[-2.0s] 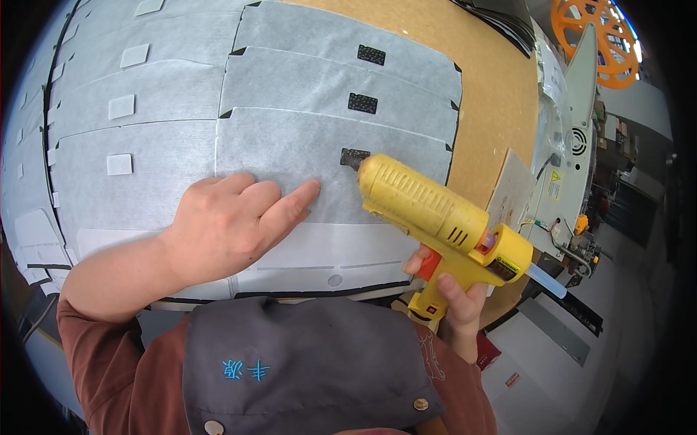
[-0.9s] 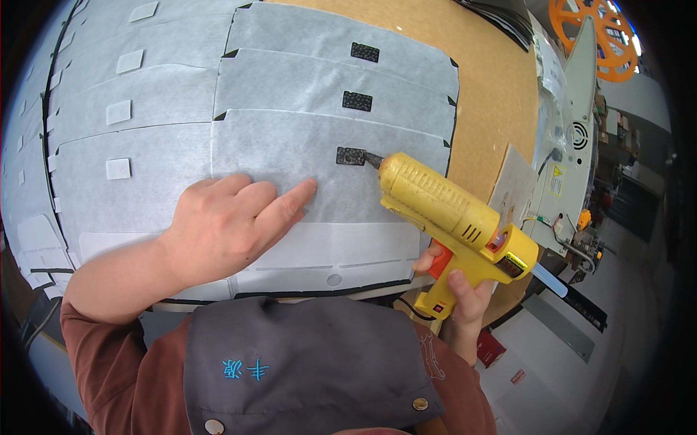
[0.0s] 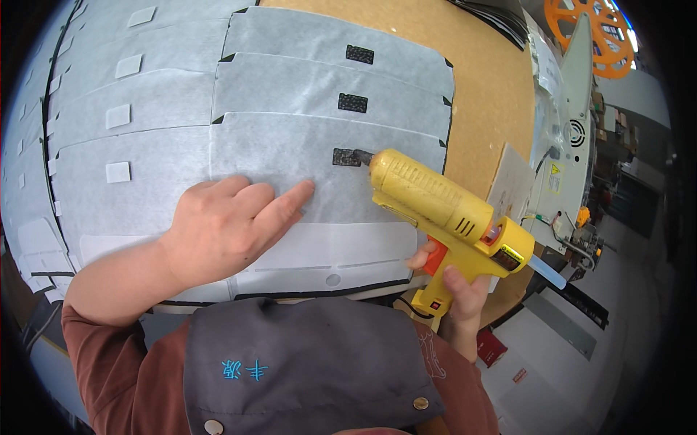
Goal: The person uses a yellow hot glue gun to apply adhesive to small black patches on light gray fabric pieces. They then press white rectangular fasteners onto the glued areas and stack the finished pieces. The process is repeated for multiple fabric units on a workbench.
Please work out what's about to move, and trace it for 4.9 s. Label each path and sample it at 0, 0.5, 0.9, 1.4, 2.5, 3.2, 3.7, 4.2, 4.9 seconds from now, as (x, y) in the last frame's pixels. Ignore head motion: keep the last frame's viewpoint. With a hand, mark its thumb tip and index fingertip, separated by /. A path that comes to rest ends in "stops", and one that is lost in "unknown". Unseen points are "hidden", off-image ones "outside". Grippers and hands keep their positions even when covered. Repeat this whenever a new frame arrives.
yellow hot glue gun: (453, 226) (451, 231) (446, 231) (510, 202) (518, 198) stops
white rectangular fastener: hidden hidden hidden hidden (344, 299) (362, 294) (343, 146) (348, 151) (348, 156)
small bunch of white fasteners: hidden hidden hidden hidden (304, 319) (316, 285) hidden hidden hidden
right hand: (441, 270)/(443, 224) (445, 272)/(445, 228) (440, 269)/(441, 225) (518, 222)/(504, 205) (488, 237)/(480, 236) (375, 281)/(387, 275) (349, 146)/(362, 152) (359, 152)/(373, 152) (355, 194)/(358, 156)

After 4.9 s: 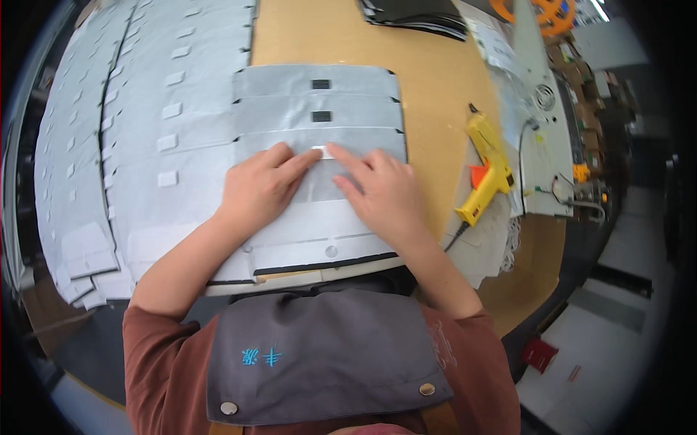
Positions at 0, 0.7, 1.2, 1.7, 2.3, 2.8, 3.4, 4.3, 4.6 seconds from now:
yellow hot glue gun: (492, 165) (492, 165) (490, 162) (509, 160) (651, 148) (589, 99) (413, 136) (406, 138) (408, 139)
left hand: (300, 171)/(316, 156) (285, 163)/(305, 154) (285, 161)/(305, 139) (376, 249)/(382, 230) (252, 314)/(260, 315) (215, 326)/(220, 317) (266, 182)/(270, 153) stops
right hand: (338, 182)/(334, 154) (317, 181)/(321, 154) (461, 180)/(483, 193) (493, 179)/(489, 174) (646, 170)/(638, 118) (592, 160)/(568, 96) (425, 184)/(415, 138) stops

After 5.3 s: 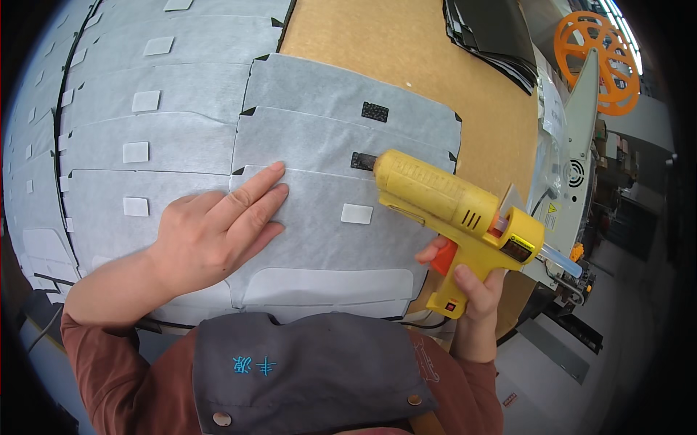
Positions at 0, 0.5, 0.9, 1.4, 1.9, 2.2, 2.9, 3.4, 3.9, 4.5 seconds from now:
yellow hot glue gun: (461, 220) (469, 222) (468, 229) (461, 220) (461, 231) (466, 233) (457, 224) (464, 224) (469, 229) (470, 226)
right hand: (457, 272)/(459, 215) (463, 272)/(464, 220) (461, 279)/(462, 229) (458, 270)/(452, 219) (454, 280)/(454, 228) (458, 281)/(460, 230) (452, 275)/(452, 221) (458, 272)/(458, 221) (461, 276)/(462, 225) (463, 273)/(459, 226)

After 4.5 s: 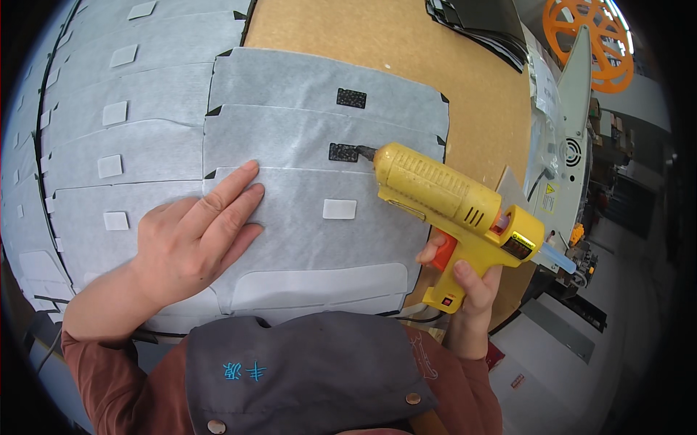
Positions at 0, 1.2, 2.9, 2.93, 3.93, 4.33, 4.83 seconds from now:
yellow hot glue gun: (463, 216) (519, 218) (511, 230) stops
white rectangular fastener: hidden hidden (345, 311) (343, 316) (366, 231) (335, 140) (343, 145)
small bunch of white fasteners: hidden hidden (285, 328) (289, 329) (237, 290) hidden hidden
left hand: (241, 226)/(252, 190) (235, 206)/(254, 180) (316, 317)/(317, 311) (326, 322)/(322, 315) (266, 293)/(256, 297) (293, 179)/(287, 172) (303, 171)/(337, 152)
right hand: (459, 266)/(453, 215) (529, 235)/(516, 217) (360, 314)/(372, 315) (356, 316)/(367, 316) (383, 236)/(388, 236) (353, 145)/(362, 154) (359, 148)/(368, 158)

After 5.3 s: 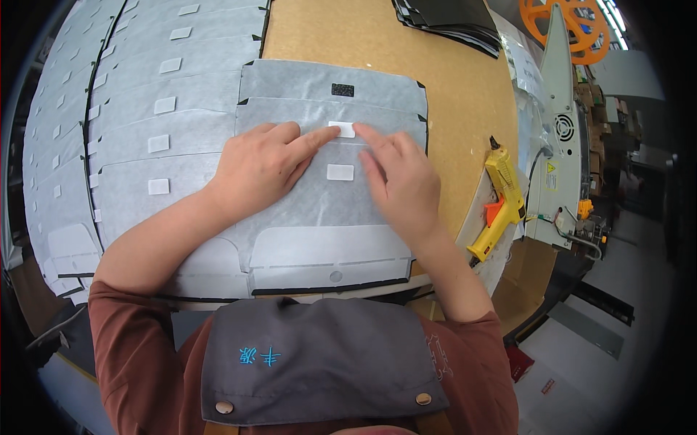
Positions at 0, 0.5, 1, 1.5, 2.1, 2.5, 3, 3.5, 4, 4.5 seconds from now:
yellow hot glue gun: (507, 197) (507, 197) (507, 197) (507, 197) (507, 197) (507, 202) (614, 196) (657, 187) (467, 122) (423, 109)
left hand: (309, 151)/(335, 131) (310, 151)/(337, 128) (311, 156)/(334, 132) (320, 158)/(337, 134) (307, 146)/(327, 113) (330, 195)/(353, 177) (381, 308)/(371, 287) (293, 362)/(288, 345) (265, 169)/(278, 142) (262, 169)/(275, 138)
right hand: (362, 156)/(362, 132) (353, 166)/(355, 133) (358, 166)/(356, 131) (360, 169)/(354, 129) (504, 204)/(513, 206) (479, 219)/(489, 226) (583, 219)/(578, 198) (642, 203)/(638, 146) (481, 177)/(466, 127) (440, 161)/(434, 119)

